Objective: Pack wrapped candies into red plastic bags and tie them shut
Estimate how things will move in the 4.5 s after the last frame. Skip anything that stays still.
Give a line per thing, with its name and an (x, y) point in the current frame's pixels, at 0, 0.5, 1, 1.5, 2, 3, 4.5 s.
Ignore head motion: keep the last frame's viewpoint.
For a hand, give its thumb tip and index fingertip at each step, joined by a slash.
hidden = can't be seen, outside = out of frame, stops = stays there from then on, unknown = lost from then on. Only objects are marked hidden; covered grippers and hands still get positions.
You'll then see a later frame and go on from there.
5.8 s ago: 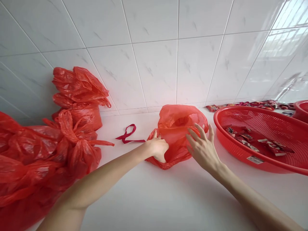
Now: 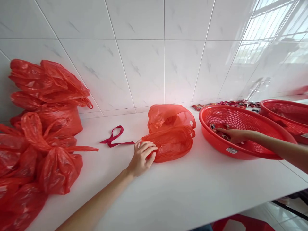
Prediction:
handful of wrapped candies: (233, 135) (231, 135) (232, 120) (202, 116) (167, 144) (169, 147) (164, 151)
left hand: (154, 151)/(158, 151) (154, 151)/(158, 153) (154, 152)/(158, 153) (156, 155)/(159, 152) (156, 157)/(160, 148) (159, 149)/(164, 141) (162, 146)/(159, 137)

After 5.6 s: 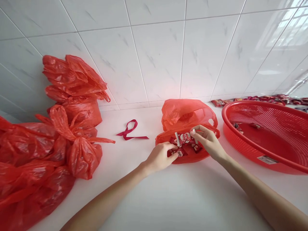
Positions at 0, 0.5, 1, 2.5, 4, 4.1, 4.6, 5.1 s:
red and white wrapped candy: (185, 138) (187, 149) (187, 149) (187, 149) (187, 149) (187, 149) (188, 148) (190, 141)
dark red wrapped candy: hidden (172, 152) (175, 140) (183, 141) (180, 140) (180, 140) hidden hidden
left hand: (179, 154)/(180, 153) (173, 156)/(174, 155) (179, 144)/(180, 138) (180, 142)/(178, 149) (167, 146)/(171, 144) (165, 147)/(170, 142) (162, 148)/(169, 138) (172, 148)/(175, 149)
right hand: (190, 132)/(193, 133) (194, 148)/(185, 141) (185, 140)/(183, 138) (188, 139)/(191, 143) (187, 138)/(186, 136) (188, 141)/(187, 135) (190, 151)/(183, 139) (193, 144)/(186, 135)

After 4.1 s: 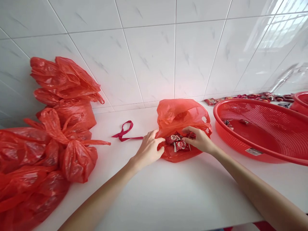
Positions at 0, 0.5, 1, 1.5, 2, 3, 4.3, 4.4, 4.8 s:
red plastic bag: (182, 143) (182, 143) (180, 142) (178, 145) (176, 145) (176, 145) (178, 145) stops
handful of wrapped candies: (179, 143) (180, 143) (179, 139) (177, 138) (174, 139) (172, 138) hidden hidden hidden
red and white wrapped candy: (182, 146) (183, 145) (184, 139) (182, 136) (180, 139) hidden hidden hidden hidden
left hand: (161, 146)/(166, 141) (158, 147)/(164, 137) (168, 146)/(171, 147) (166, 145)/(170, 136) (167, 147)/(168, 140) (167, 141)/(170, 139) (172, 137)/(174, 137) (171, 136)/(174, 138) (171, 135)/(172, 145)
right hand: (182, 139)/(182, 134) (185, 149)/(179, 138) (188, 141)/(181, 133) (186, 139)/(182, 132) (183, 143)/(180, 136) (177, 143)/(171, 140) (178, 143)/(179, 144) (178, 143)/(180, 144) (179, 144)/(181, 146)

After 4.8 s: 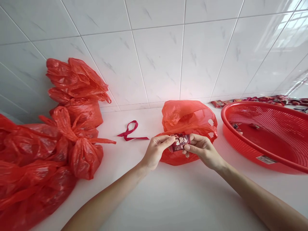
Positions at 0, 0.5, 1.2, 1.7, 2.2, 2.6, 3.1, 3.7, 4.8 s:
dark red wrapped candy: (181, 142) (181, 141) (181, 142) (180, 138) (180, 140) (180, 140) (179, 139) (180, 140) (174, 138)
left hand: (176, 137)/(177, 147) (175, 135)/(180, 145) (175, 140)/(180, 141) (178, 146)/(176, 133) (179, 147)/(175, 134) (178, 145)/(173, 135) (176, 144)/(174, 134) (178, 141)/(178, 140) (163, 143)/(166, 142)
right hand: (185, 147)/(187, 148) (185, 146)/(186, 147) (186, 144)/(183, 139) (184, 142)/(187, 146) (184, 144)/(187, 147) (184, 144)/(186, 147) (183, 144)/(188, 148) (183, 144)/(190, 149) (191, 151)/(185, 137)

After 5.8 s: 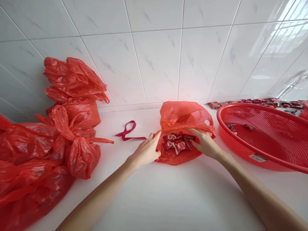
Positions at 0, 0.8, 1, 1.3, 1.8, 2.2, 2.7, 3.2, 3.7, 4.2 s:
red plastic bag: (182, 146) (175, 137) (176, 137) (174, 135) (177, 131) (180, 135) (174, 133) (178, 130) (180, 130) (187, 129)
handful of wrapped candies: (177, 143) (177, 143) (177, 143) (170, 137) hidden hidden hidden hidden hidden hidden
left hand: (157, 152)/(163, 132) (157, 140)/(150, 115) (152, 147)/(154, 120) (140, 135)/(148, 117) (135, 111)/(141, 101) (148, 85)/(145, 74) (184, 77)/(184, 51) (179, 75)/(186, 68) (163, 81)/(163, 72) (165, 94)/(166, 87)
right hand: (194, 139)/(183, 130) (191, 130)/(199, 115) (193, 128)/(200, 117) (200, 123)/(200, 118) (211, 92)/(214, 83) (210, 87)/(205, 65) (176, 82)/(169, 46) (186, 97)/(183, 78) (192, 93)/(185, 106) (200, 88)/(194, 104)

